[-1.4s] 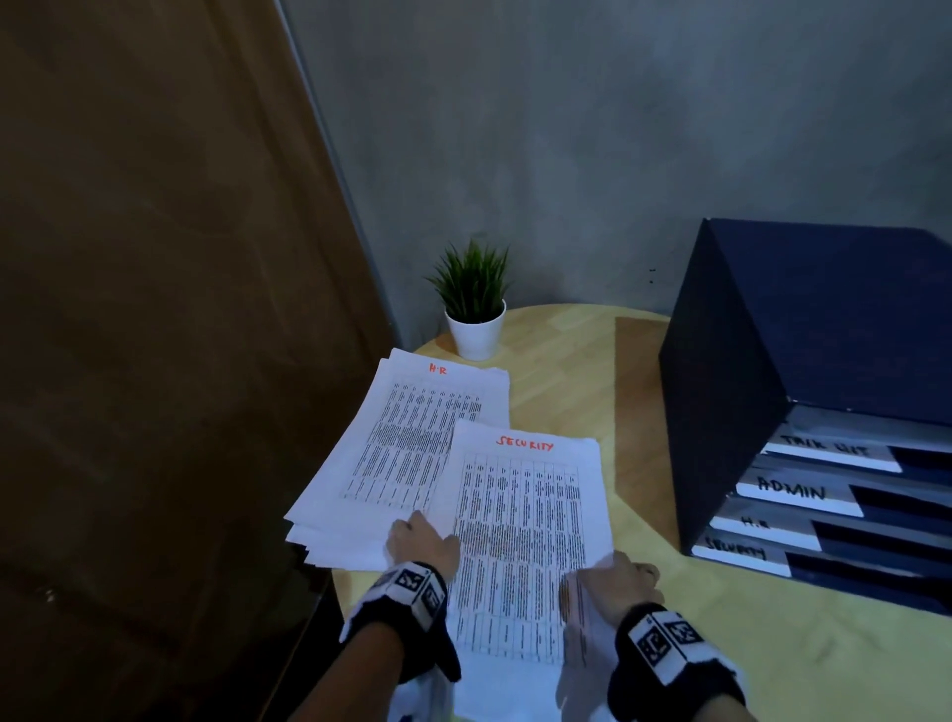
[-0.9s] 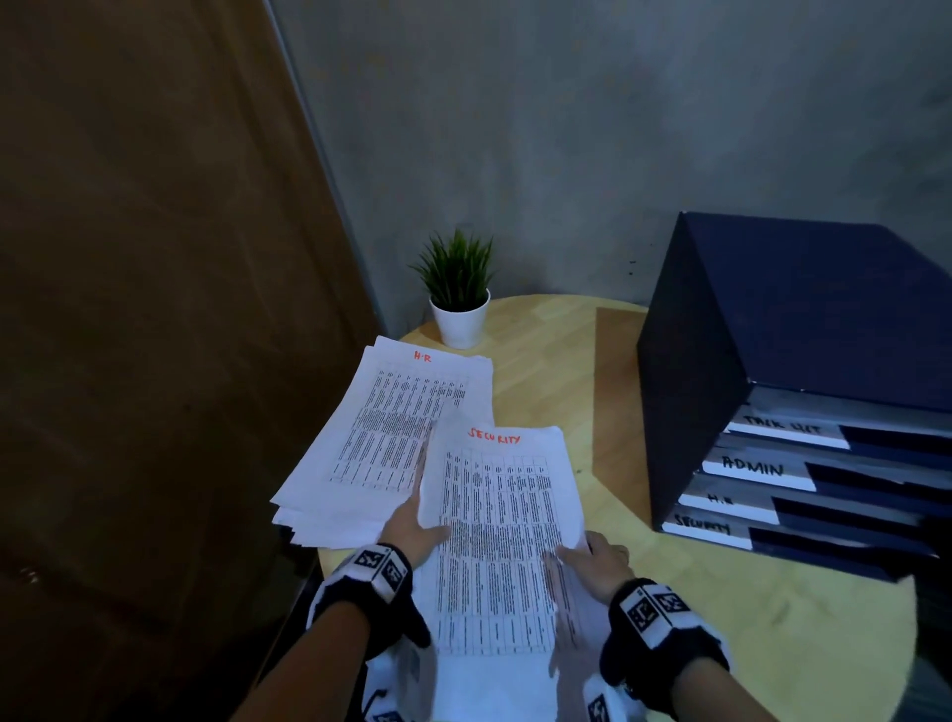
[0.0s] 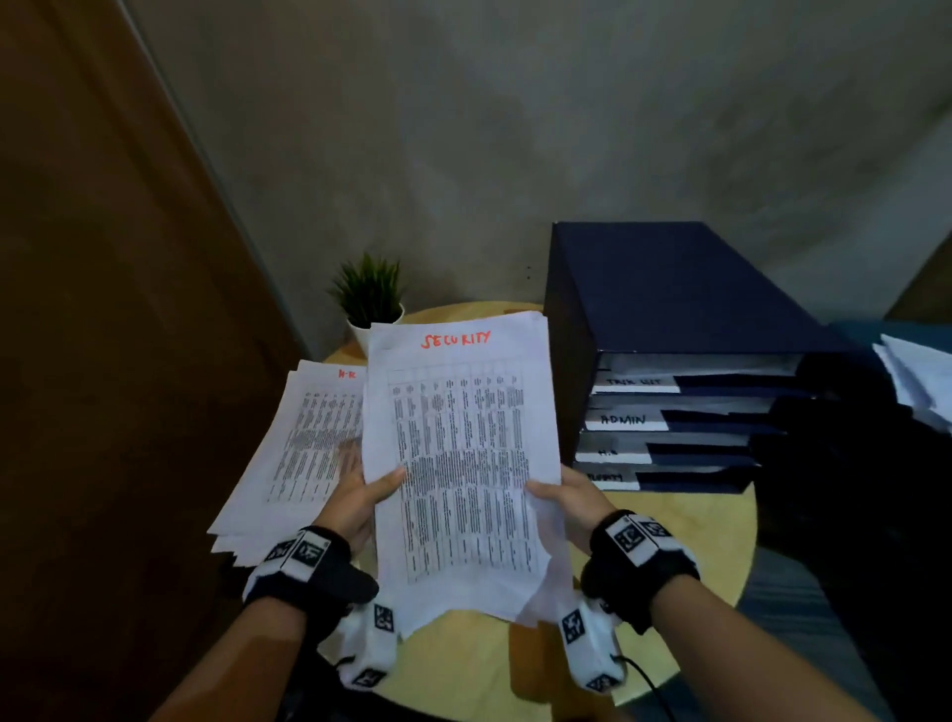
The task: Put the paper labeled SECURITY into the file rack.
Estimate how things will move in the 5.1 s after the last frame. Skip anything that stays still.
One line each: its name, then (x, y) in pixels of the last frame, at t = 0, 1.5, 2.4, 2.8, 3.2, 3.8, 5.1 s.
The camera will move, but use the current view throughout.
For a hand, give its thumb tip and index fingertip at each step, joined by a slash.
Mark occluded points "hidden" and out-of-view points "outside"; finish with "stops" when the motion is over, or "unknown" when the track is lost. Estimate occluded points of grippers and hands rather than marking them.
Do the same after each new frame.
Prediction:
paper stack labeled SECURITY: (463, 469) (665, 626) (637, 582) (667, 549) (650, 524) (685, 497) (669, 487)
left hand: (404, 476)/(401, 451) (593, 555)/(592, 520) (550, 547)/(541, 544) (602, 556)/(589, 549) (593, 548)/(575, 532) (623, 497)/(590, 489) (611, 483)/(604, 484)
right hand: (525, 487)/(518, 470) (725, 715)/(706, 694) (721, 633)/(717, 632) (769, 542)/(761, 547) (750, 524)/(745, 509) (704, 537)/(711, 533) (679, 502)/(679, 503)

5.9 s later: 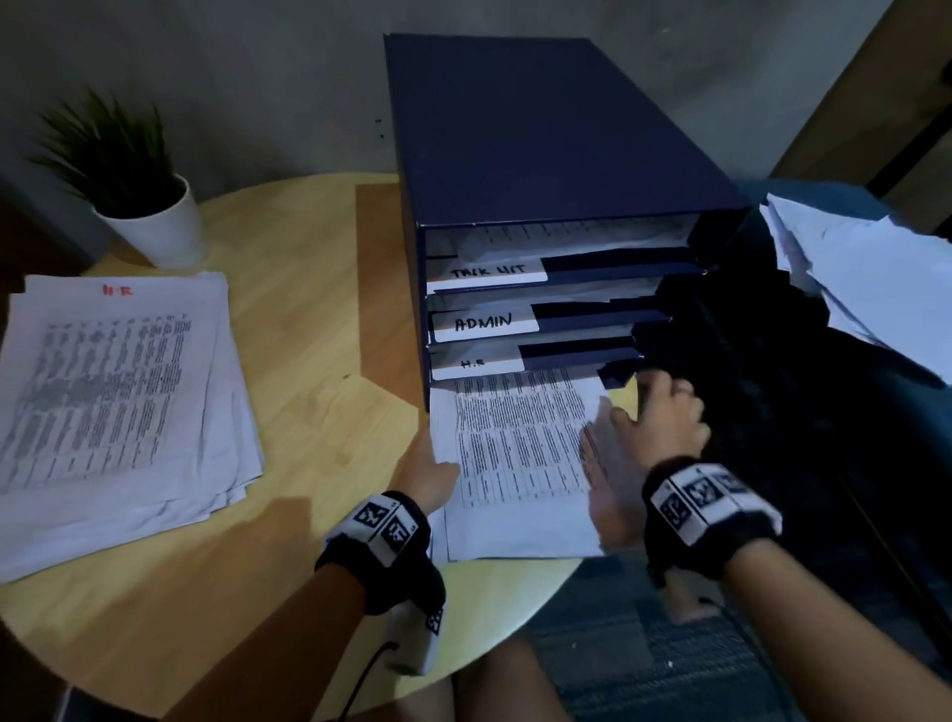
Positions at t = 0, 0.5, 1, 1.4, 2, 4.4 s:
paper stack labeled SECURITY: (521, 450) (527, 450) (548, 409) (536, 398) (543, 396) (528, 387)
left hand: (456, 461)/(450, 409) (459, 452)/(435, 411) (475, 378)/(436, 388) (477, 410)/(464, 390) (483, 380)/(485, 381) (468, 461)/(468, 452)
right hand: (618, 405)/(644, 384) (588, 403)/(593, 416) (619, 418)/(619, 412) (608, 375)/(622, 387) (545, 411)/(540, 407) (521, 388)/(523, 391)

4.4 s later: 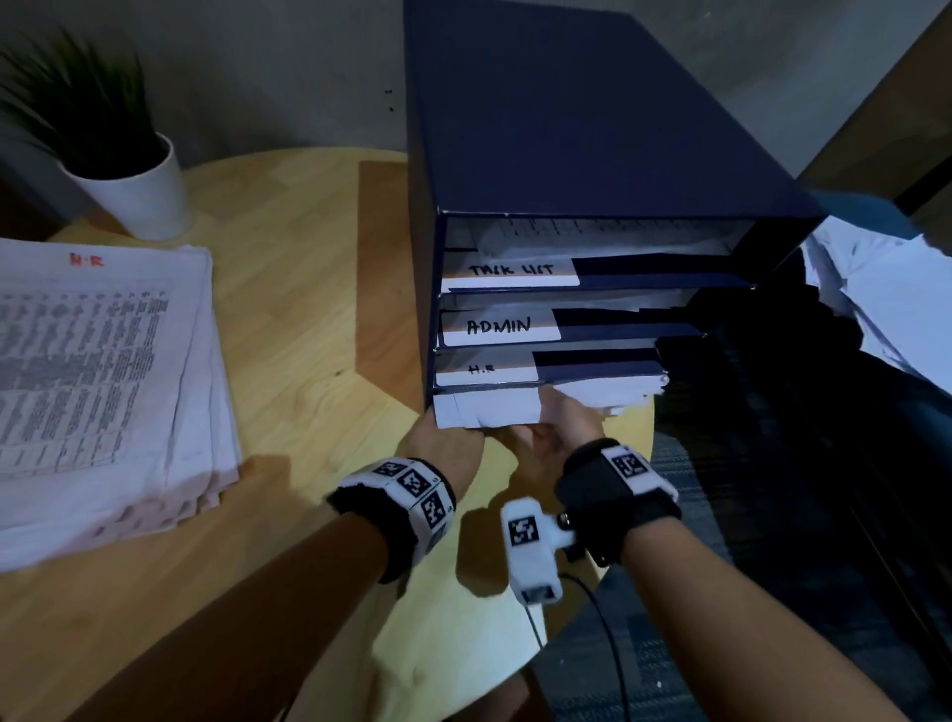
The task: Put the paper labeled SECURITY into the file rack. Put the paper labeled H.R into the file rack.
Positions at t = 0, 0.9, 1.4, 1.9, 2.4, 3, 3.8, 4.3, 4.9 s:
left hand: (467, 473)/(467, 462) (462, 399)/(466, 415) (446, 400)/(451, 410) (469, 409)/(443, 409) (483, 404)/(471, 393) (476, 428)/(468, 391) (394, 441)/(413, 421) (161, 449)/(132, 431) (107, 474)/(125, 436)
right hand: (532, 398)/(534, 402) (519, 398)/(505, 401) (594, 398)/(587, 400) (580, 401)/(581, 417) (593, 393)/(595, 387) (517, 414)/(538, 386) (415, 486)/(427, 479) (222, 485)/(215, 460) (227, 518)/(222, 484)

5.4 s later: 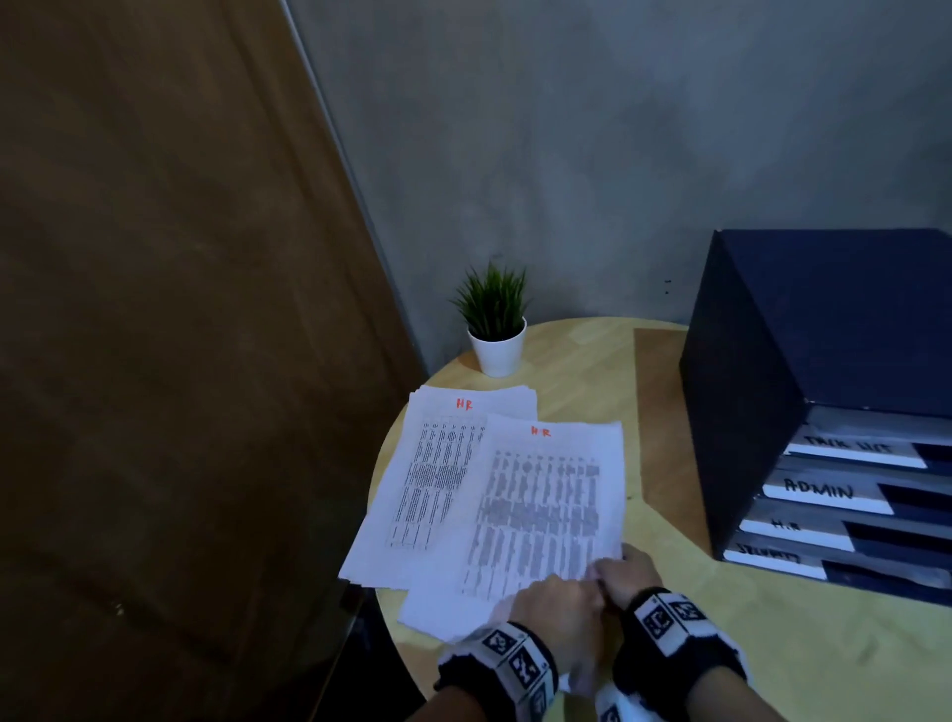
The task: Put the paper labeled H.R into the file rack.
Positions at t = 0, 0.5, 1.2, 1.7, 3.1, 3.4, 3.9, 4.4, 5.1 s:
paper stack labeled H.R: (528, 521) (598, 554) (623, 487) (608, 459) (819, 709) outside (848, 662) (832, 616) (904, 572)
left hand: (584, 607)/(587, 607) (528, 436)/(486, 420) (550, 343)/(566, 341) (524, 279)/(561, 310) (713, 578)/(696, 589) (728, 625)/(718, 643) (721, 582)/(722, 603) (711, 581)/(716, 600) (813, 540)/(771, 534)
right hand: (593, 573)/(591, 569) (703, 585)/(686, 577) (681, 516)/(706, 484) (673, 547)/(671, 494) outside outside outside outside outside

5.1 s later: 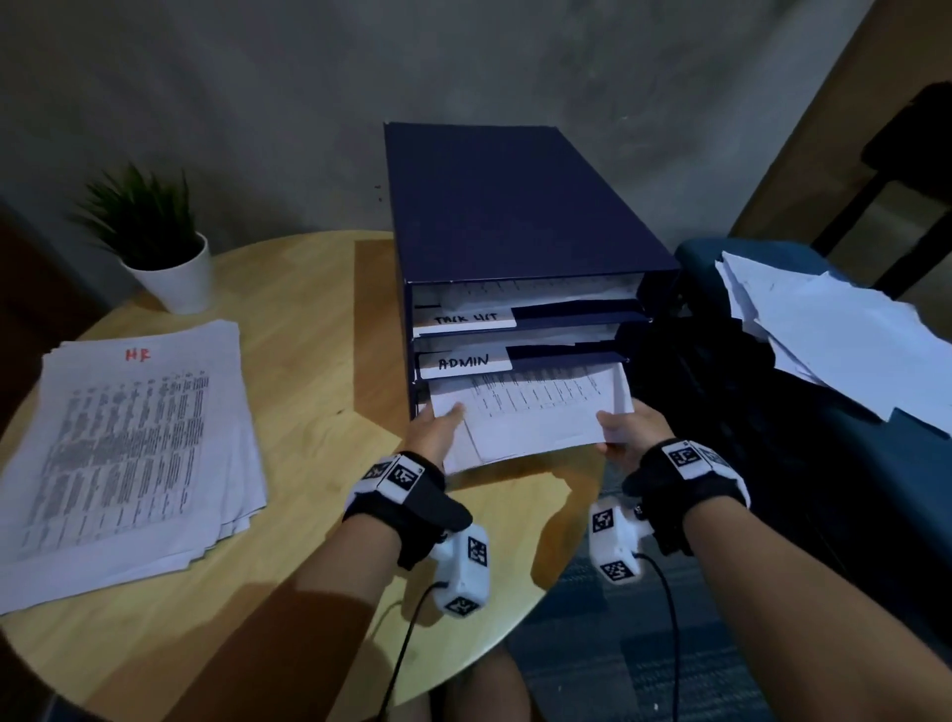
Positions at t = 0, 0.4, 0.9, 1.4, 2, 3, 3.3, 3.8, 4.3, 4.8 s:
paper stack labeled H.R: (533, 409) (505, 393) (516, 381) stops
paper stack labeled H.R: (122, 454) (122, 454) (122, 454) (122, 454) (122, 454) (122, 454) (114, 452) (231, 499) (291, 522) (300, 529)
left hand: (465, 405)/(447, 409) (477, 416)/(484, 417) (468, 391)/(463, 392) (349, 436)/(374, 437) (228, 518)/(171, 508) (215, 523)/(184, 494) (191, 533)/(189, 527) (332, 560)/(334, 562) (232, 521)/(230, 499) (203, 506)/(175, 499)
right hand: (597, 419)/(595, 406) (570, 386)/(574, 376) (547, 382)/(549, 376) (474, 433)/(471, 408) (337, 540)/(330, 516) (337, 534)/(347, 522) (333, 537)/(347, 528) (316, 460)/(339, 490) (387, 528)/(382, 538) (381, 523)/(385, 531)

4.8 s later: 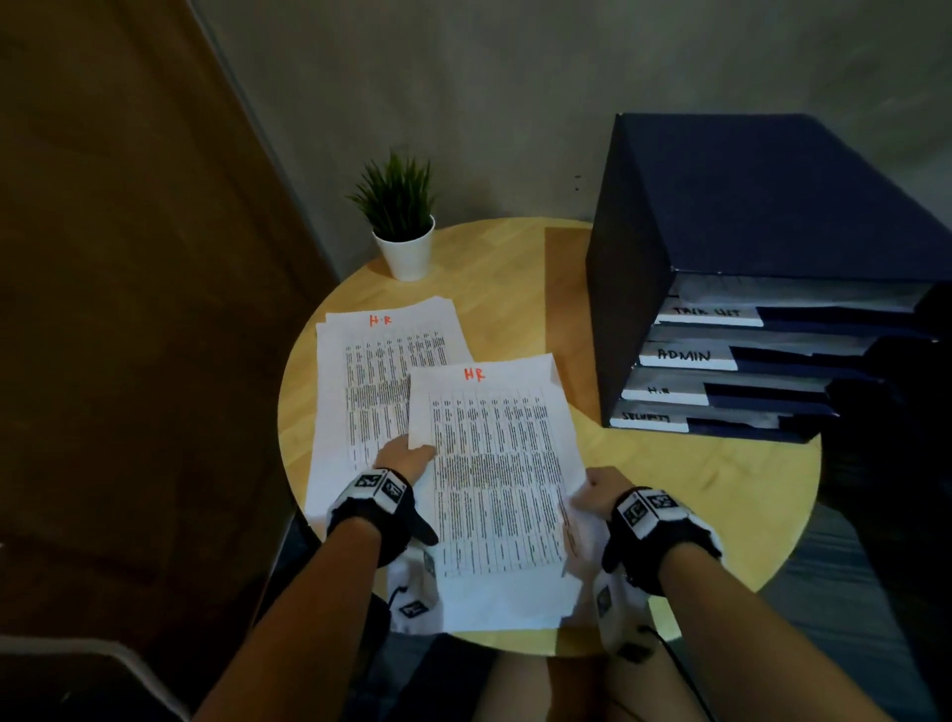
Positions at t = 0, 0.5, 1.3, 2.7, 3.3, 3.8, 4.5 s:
paper stack labeled H.R: (495, 484) (498, 495) (526, 483) (699, 495) (733, 466) (729, 420) (725, 392)
left hand: (433, 444)/(406, 434) (453, 463)/(433, 420) (462, 446)/(444, 416) (616, 447)/(595, 437) (663, 479)/(657, 457) (660, 399)/(629, 388) (678, 403)/(644, 397)
right hand: (575, 496)/(580, 504) (566, 488)/(586, 480) (595, 502)/(596, 485) (817, 488)/(812, 506) (840, 428)/(815, 427) (825, 430)/(819, 445) (754, 409)/(747, 407)

